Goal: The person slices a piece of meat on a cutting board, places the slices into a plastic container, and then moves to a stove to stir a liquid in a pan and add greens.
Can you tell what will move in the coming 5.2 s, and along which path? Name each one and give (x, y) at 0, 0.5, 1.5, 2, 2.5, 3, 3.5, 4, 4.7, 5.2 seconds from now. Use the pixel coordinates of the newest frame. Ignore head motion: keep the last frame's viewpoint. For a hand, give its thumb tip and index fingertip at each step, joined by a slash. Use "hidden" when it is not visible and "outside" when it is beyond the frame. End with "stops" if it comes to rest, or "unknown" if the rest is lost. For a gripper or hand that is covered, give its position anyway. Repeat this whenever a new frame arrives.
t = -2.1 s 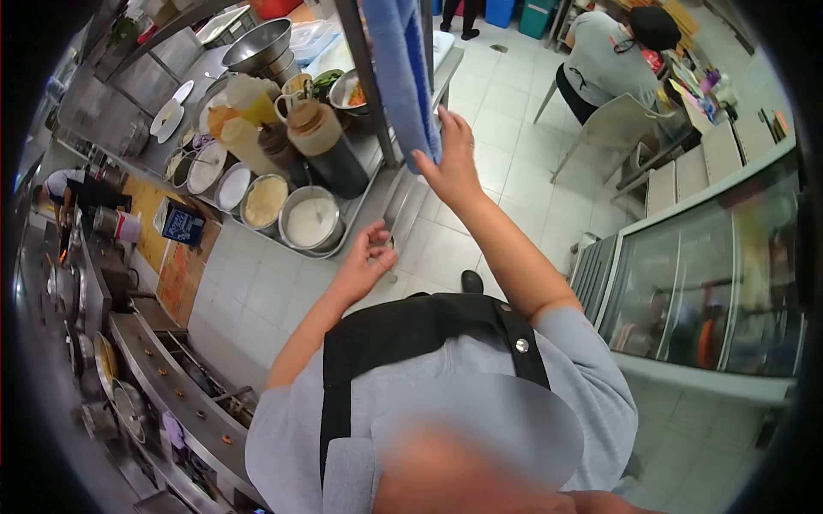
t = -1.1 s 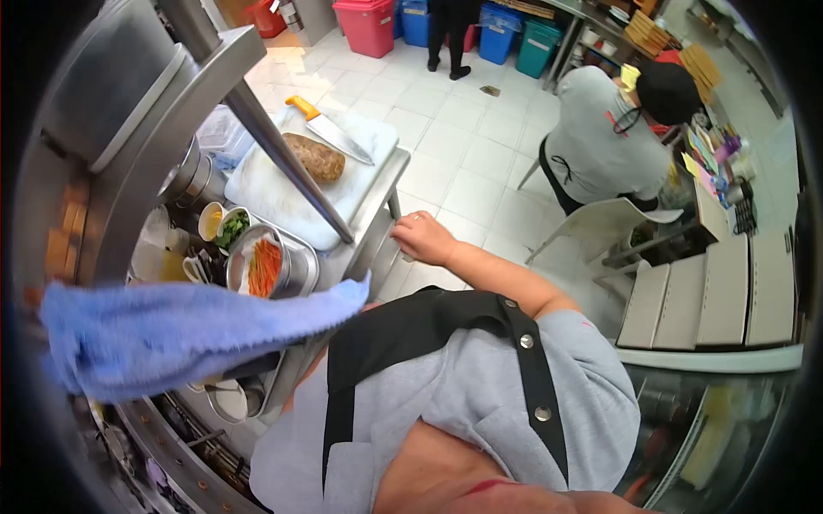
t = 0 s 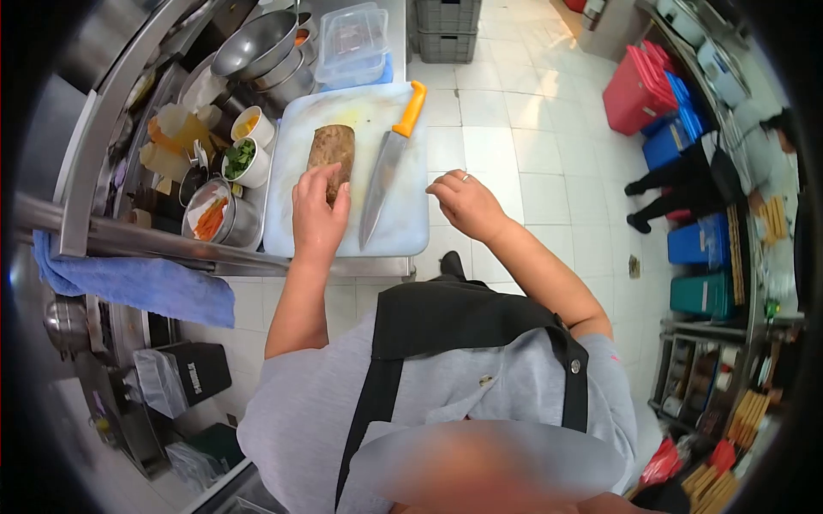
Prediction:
piece of roast meat: (331, 159) (331, 157) (338, 128) (329, 146) (330, 148) (331, 146) (335, 147) (338, 143) (336, 147) (337, 154)
chef's knife with orange handle: (390, 161) (391, 155) (399, 120) (393, 137) (365, 67) (362, 96) (364, 102) stops
clear plastic container lid: (351, 41) (351, 41) (342, 4) stops
left hand: (343, 188)/(337, 168) (331, 162)/(312, 146) (373, 148)/(344, 148) (343, 160)/(301, 162) (298, 170)/(253, 184) (358, 152)/(311, 160) (352, 141)/(307, 154) (354, 139)/(306, 154) (351, 140)/(310, 163) (349, 146)/(307, 164)
right hand: (446, 199)/(433, 192) (435, 113)/(410, 105) (331, 20)/(311, 13) (420, 106)/(400, 107) (429, 74)/(411, 62) (405, 100)/(404, 91) (409, 102)/(409, 94) (414, 98)/(409, 95) (416, 93)/(409, 91) (409, 98)/(406, 95)

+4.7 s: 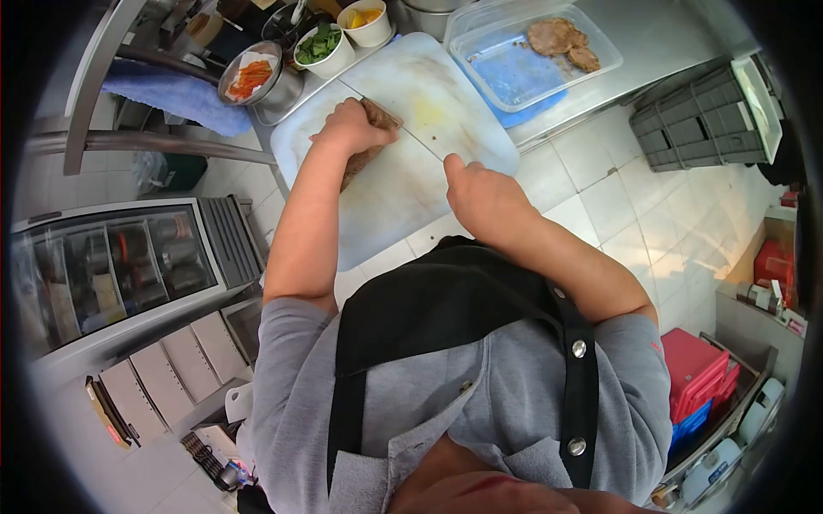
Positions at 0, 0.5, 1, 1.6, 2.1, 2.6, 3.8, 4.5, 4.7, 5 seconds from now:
chef's knife with orange handle: (411, 135) (406, 135) (408, 133) (377, 108) (395, 120) (374, 104) (389, 115) (393, 131) (389, 130) (380, 119)
right hand: (468, 190)/(467, 180) (458, 185)/(460, 178) (457, 184)/(459, 176) (415, 141)/(413, 135) (443, 163)/(443, 156) (415, 141)/(414, 135) (429, 151)/(427, 146) (442, 177)/(443, 168) (440, 180)/(440, 171) (424, 169)/(424, 158)

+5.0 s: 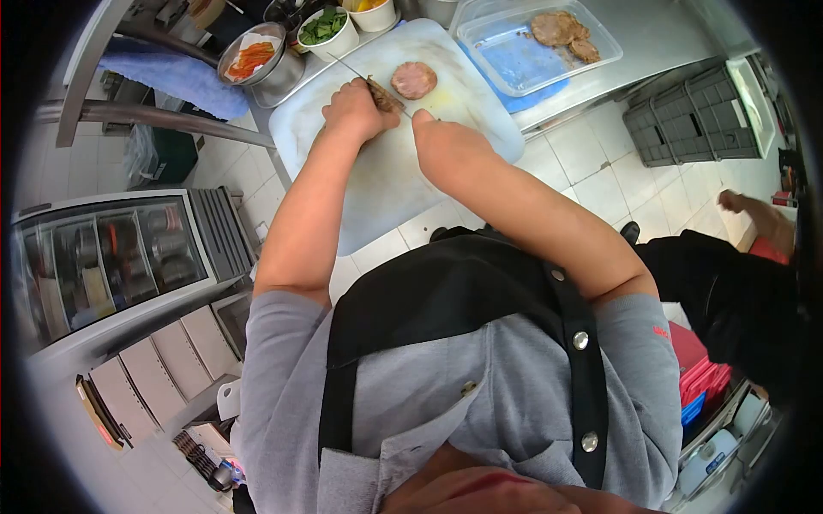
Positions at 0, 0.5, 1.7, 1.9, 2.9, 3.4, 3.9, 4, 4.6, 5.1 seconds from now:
chef's knife with orange handle: (390, 96) (384, 93) (398, 105) (406, 110) (399, 113) (375, 90) (395, 108) (385, 100) stops
right hand: (433, 148)/(433, 137) (427, 137)/(424, 128) (440, 144)/(437, 138) (448, 152)/(444, 145) (451, 164)/(450, 157) (415, 129)/(414, 124) (440, 155)/(439, 145) (424, 138)/(424, 131) (426, 141)/(425, 132) (435, 142)/(435, 134)

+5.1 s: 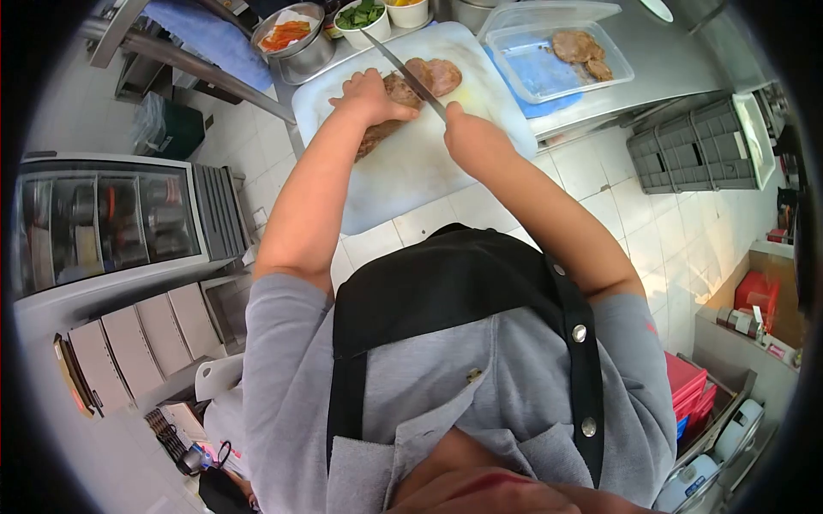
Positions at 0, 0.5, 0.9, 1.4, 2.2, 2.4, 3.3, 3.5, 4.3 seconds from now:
right hand: (457, 131)/(458, 125) (465, 151)/(465, 145) (452, 138)/(450, 130) (460, 145)/(458, 138) (447, 133)/(447, 127) (433, 121)/(433, 115) (458, 152)/(457, 145) (455, 149)/(455, 143) (455, 145)/(453, 139)

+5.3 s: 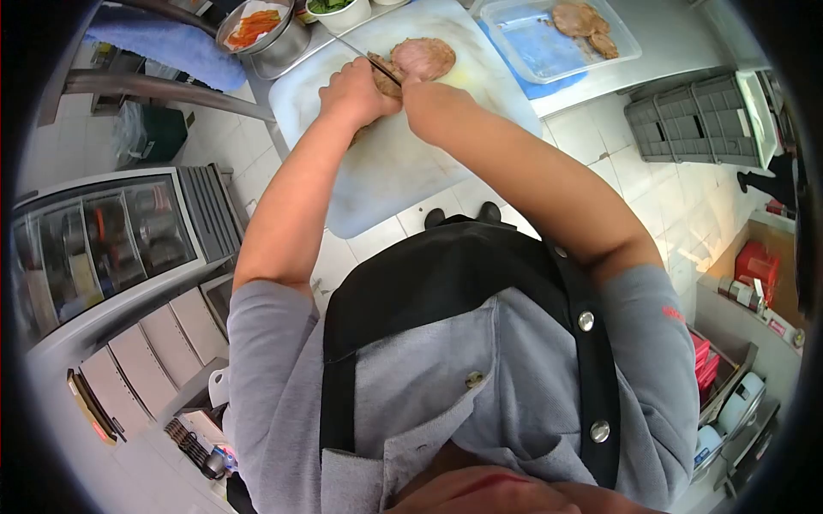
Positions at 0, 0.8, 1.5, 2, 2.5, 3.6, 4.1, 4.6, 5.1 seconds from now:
chef's knife with orange handle: (382, 69) (393, 75) (397, 90) (391, 88) (380, 72) (400, 89) (393, 74) (395, 102) (388, 95)
right hand: (422, 110)/(421, 99) (431, 106)/(433, 100) (443, 140)/(451, 131) (443, 142)/(442, 132) (424, 123)/(423, 112) (446, 130)/(442, 123) (438, 120)/(440, 110) (442, 154)/(448, 145) (444, 153)/(442, 142)

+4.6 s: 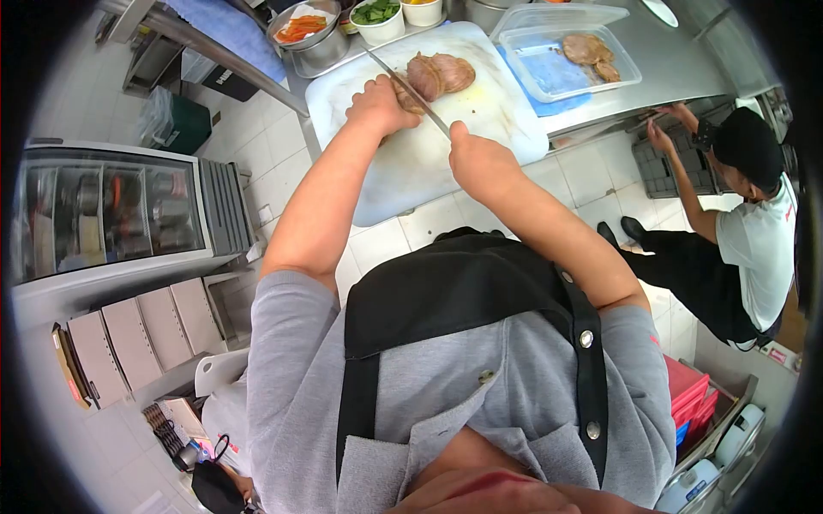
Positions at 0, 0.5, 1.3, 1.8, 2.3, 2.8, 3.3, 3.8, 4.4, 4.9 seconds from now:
chef's knife with orange handle: (422, 103) (416, 95) (430, 106) (424, 101) (414, 92) (416, 94) (413, 92) (413, 97) (395, 79) (417, 95)
right hand: (458, 151)/(464, 144) (460, 149)/(459, 140) (472, 154)/(471, 148) (465, 150)/(464, 142) (449, 134)/(448, 126) (441, 120)/(441, 113) (448, 133)/(449, 126) (459, 143)/(459, 137) (426, 114)/(427, 107) (458, 144)/(457, 139)

